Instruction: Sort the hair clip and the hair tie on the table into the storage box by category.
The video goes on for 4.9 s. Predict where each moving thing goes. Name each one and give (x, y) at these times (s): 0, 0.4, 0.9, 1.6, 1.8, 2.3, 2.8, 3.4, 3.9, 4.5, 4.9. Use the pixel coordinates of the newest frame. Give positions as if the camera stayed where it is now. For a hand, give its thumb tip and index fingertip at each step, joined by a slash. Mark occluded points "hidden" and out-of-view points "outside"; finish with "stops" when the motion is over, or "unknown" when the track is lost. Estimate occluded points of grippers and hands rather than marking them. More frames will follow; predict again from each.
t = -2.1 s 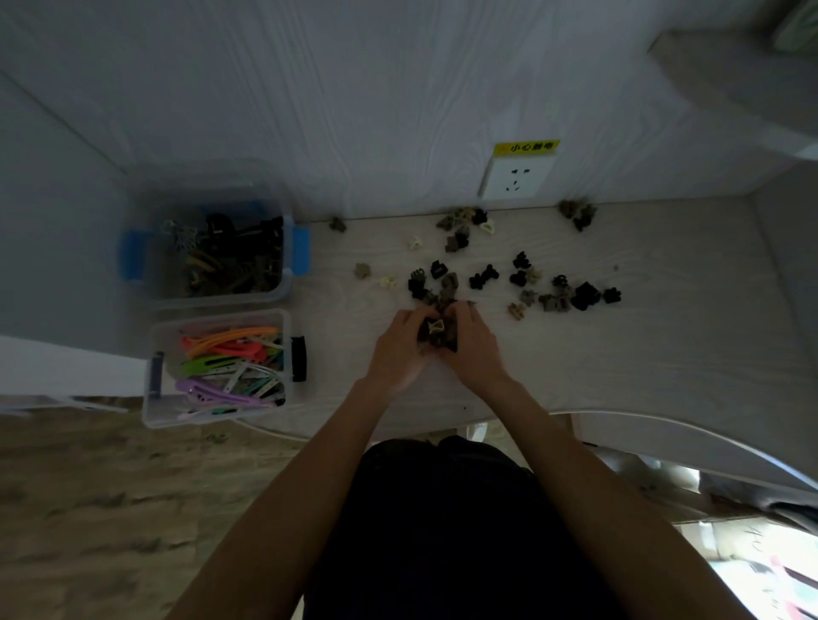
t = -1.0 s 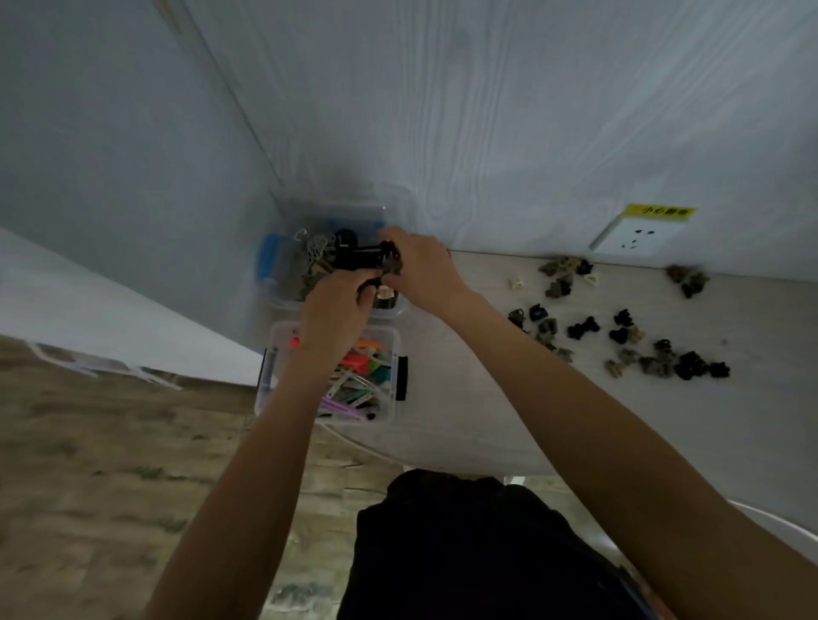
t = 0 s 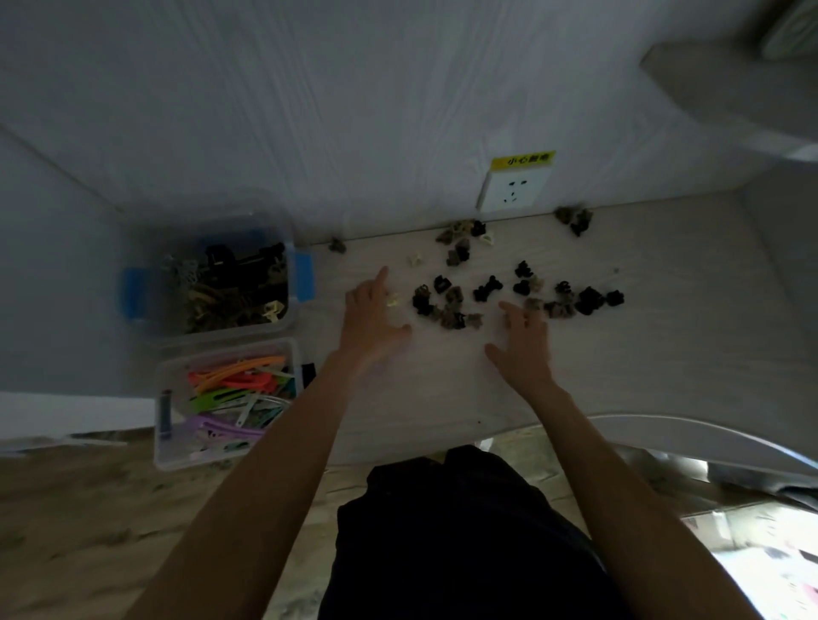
bunch of black and brown claw clips: (442, 308) (441, 318) (440, 328) (414, 308) (335, 277) (208, 282) hidden hidden hidden hidden hidden
bunch of olive, black and cream claw clips: (461, 239) (461, 239) (461, 239) (461, 239) (461, 239) (461, 239) (461, 239) (459, 243) (460, 290) (450, 301) (444, 321)
left hand: (413, 327)/(384, 268) (445, 330)/(428, 295) (442, 337)/(433, 316) (416, 318)/(407, 290) (340, 289)/(327, 256) (202, 300)/(191, 278) (354, 277)/(355, 255) (382, 260)/(351, 230) (453, 323)/(429, 252) (448, 327)/(441, 276) (445, 343)/(433, 300)
right hand: (487, 346)/(502, 306) (437, 342)/(455, 302) (441, 341)/(451, 308) (419, 312)/(420, 292) (343, 285)/(345, 262) (264, 268)/(232, 240) (417, 290)/(404, 277) (464, 255)/(469, 221) (483, 309)/(483, 270) (448, 323)/(471, 274) (445, 338)/(455, 302)

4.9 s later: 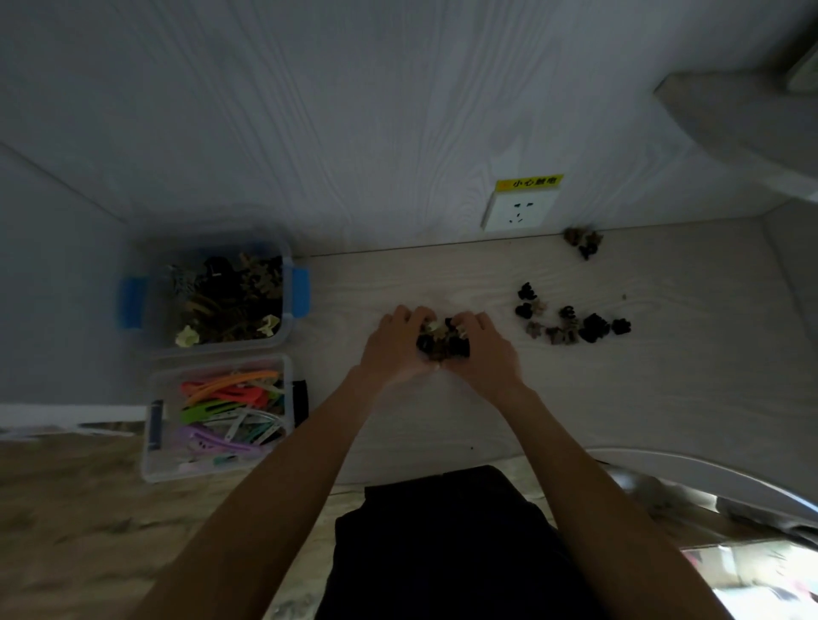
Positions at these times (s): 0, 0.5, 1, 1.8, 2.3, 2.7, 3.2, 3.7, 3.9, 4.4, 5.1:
bunch of olive, black and cream claw clips: (442, 340) (434, 340) (437, 337) (224, 290) (198, 311) hidden hidden hidden hidden hidden hidden
bunch of black and taupe claw clips: (576, 326) (576, 326) (576, 326) (576, 326) (576, 326) (576, 326) (576, 326) (576, 326) (575, 325) (538, 325) (542, 334)
left hand: (441, 364)/(431, 319) (430, 354)/(426, 328) (433, 353)/(428, 331) (208, 309)/(191, 281) (193, 326)/(167, 296) (155, 314)/(152, 302) (182, 328)/(182, 305) (434, 339)/(414, 285) (456, 355)/(408, 295) (554, 360)/(516, 276) (538, 365)/(524, 304)
right hand: (441, 359)/(454, 322) (434, 355)/(449, 325) (435, 354)/(443, 323) (219, 316)/(220, 272) (215, 297)/(173, 280) (212, 318)/(190, 306) (228, 351)/(235, 334) (515, 341)/(521, 314) (578, 355)/(619, 309) (583, 286)/(583, 249) (550, 373)/(561, 317)

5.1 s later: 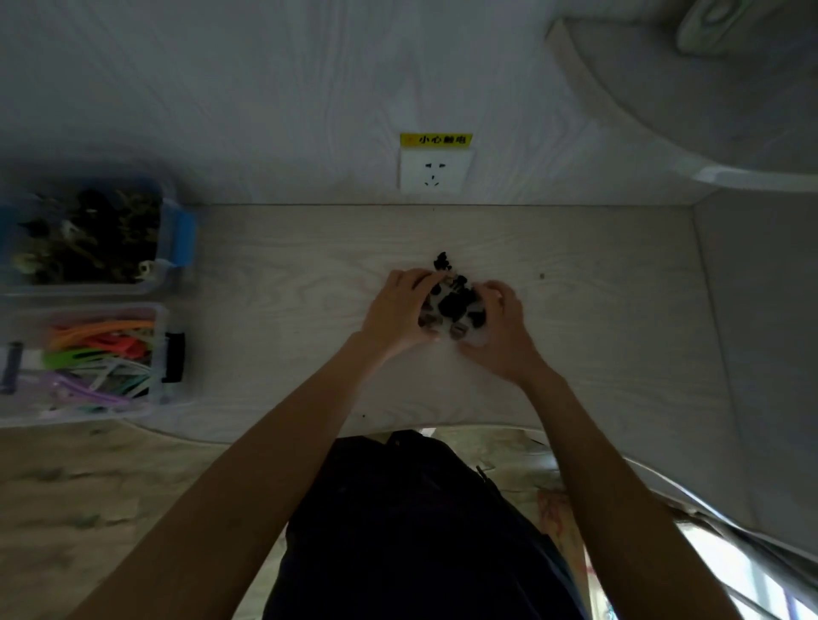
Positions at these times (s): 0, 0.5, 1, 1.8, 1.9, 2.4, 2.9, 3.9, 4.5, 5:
bunch of black and taupe claw clips: (454, 307) (443, 313) (431, 308) (110, 192) (100, 187) (100, 211) hidden hidden hidden hidden
few small black and tan claw clips: (442, 263) (442, 263) (442, 263) (442, 263) (442, 263) (442, 263) (442, 263) (405, 302) (58, 237) hidden
left hand: (443, 337)/(438, 274) (436, 332)/(436, 289) (416, 325)/(420, 292) (79, 214)/(64, 184) (60, 203)/(58, 184) (56, 209)/(58, 184) (129, 217)/(140, 194) (391, 306)/(395, 297) outside (103, 238)/(56, 183)
right hand: (452, 346)/(473, 290) (437, 333)/(458, 304) (419, 327)/(436, 297) (95, 207)/(105, 179) (76, 195)/(88, 173) (80, 211)/(66, 184) (203, 256)/(206, 241) (408, 307)/(410, 300) (66, 232)/(76, 219) (142, 208)/(135, 207)

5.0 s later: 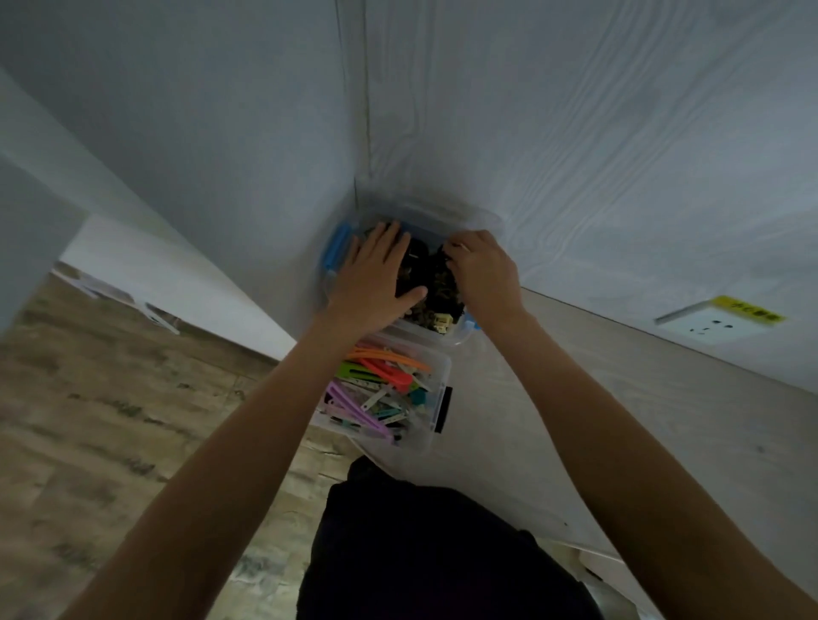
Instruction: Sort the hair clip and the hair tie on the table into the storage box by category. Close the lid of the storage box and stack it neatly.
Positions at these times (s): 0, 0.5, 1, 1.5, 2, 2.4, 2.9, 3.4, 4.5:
clear lid with blue handle: (435, 221) (435, 221) (435, 221) (432, 208) (437, 243) (455, 272) stops
left hand: (425, 284)/(405, 228) (423, 286)/(400, 225) (408, 290)/(386, 236) (376, 281)/(367, 245) (360, 263)/(355, 244) (396, 282)/(379, 250) (387, 274)/(380, 268) (393, 270)/(384, 245) (394, 275)/(374, 249)
right hand: (456, 268)/(449, 265) (458, 273)/(453, 254) (418, 323)/(424, 280) (486, 244)/(489, 214) (490, 291)/(490, 273) (490, 320)/(489, 315) (502, 322)/(516, 294) (498, 315)/(513, 284) (515, 316)/(555, 293)

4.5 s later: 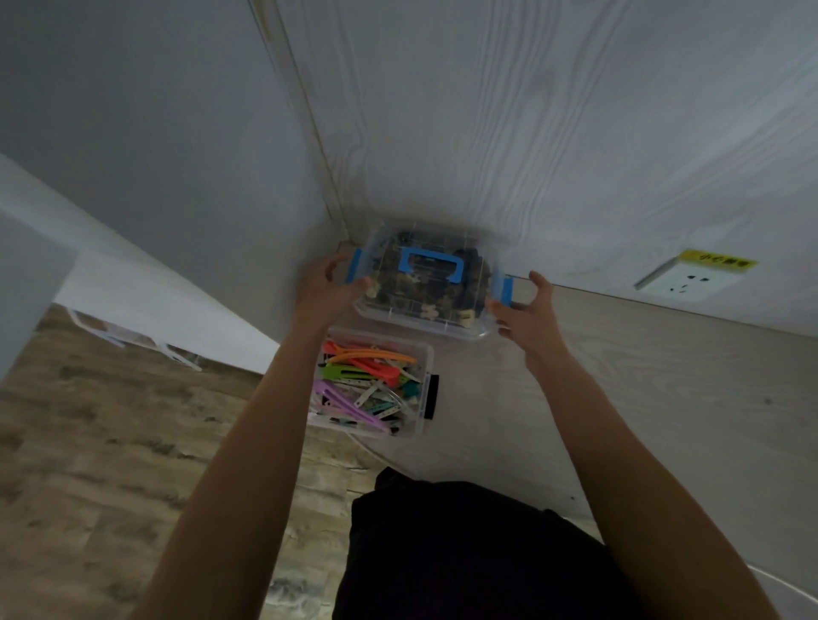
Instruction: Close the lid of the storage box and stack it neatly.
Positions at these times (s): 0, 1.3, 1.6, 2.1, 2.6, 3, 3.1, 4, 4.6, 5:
black-latched box of colorful clips: (366, 384) (364, 382) (355, 389) (301, 439) (380, 423) (445, 424) (450, 424) (458, 421) (448, 411) (443, 289)
clear lid with bear sticker: hidden hidden hidden (414, 412) (533, 465) (461, 416) (455, 412) (460, 412) (449, 396) (446, 269)
left hand: (369, 277)/(349, 257) (309, 372)/(288, 347) (291, 394)/(284, 365) (235, 448)/(223, 418) (315, 423)/(311, 394) (391, 410)/(392, 403) (389, 396)/(381, 379) (404, 405)/(404, 390) (385, 393)/(386, 366) (367, 274)/(357, 243)
right hand: (488, 299)/(526, 273) (416, 389)/(426, 359) (446, 402)/(458, 364) (405, 448)/(410, 374) (522, 511)/(561, 441) (469, 491)/(484, 398) (467, 483)/(480, 390) (506, 446)/(521, 426) (510, 427)/(524, 394) (513, 320)/(529, 275)

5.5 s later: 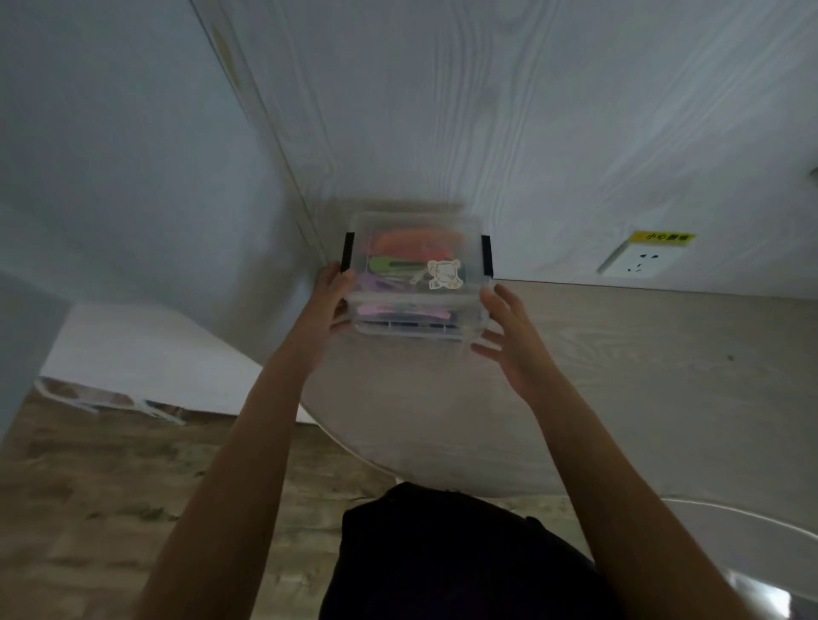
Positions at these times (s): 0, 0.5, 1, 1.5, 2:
clear box with blue latches: (413, 317) (482, 336) (721, 401) outside outside
black-latched box of colorful clips: (417, 271) (499, 285) (771, 359) outside outside
clear lid with bear sticker: (418, 256) (501, 270) (770, 340) outside outside
left hand: (351, 273)/(349, 264) (439, 289)/(424, 277) (688, 352)/(658, 336) outside/(807, 325) outside
right hand: (477, 293)/(490, 286) (569, 317)/(567, 308) outside outside outside

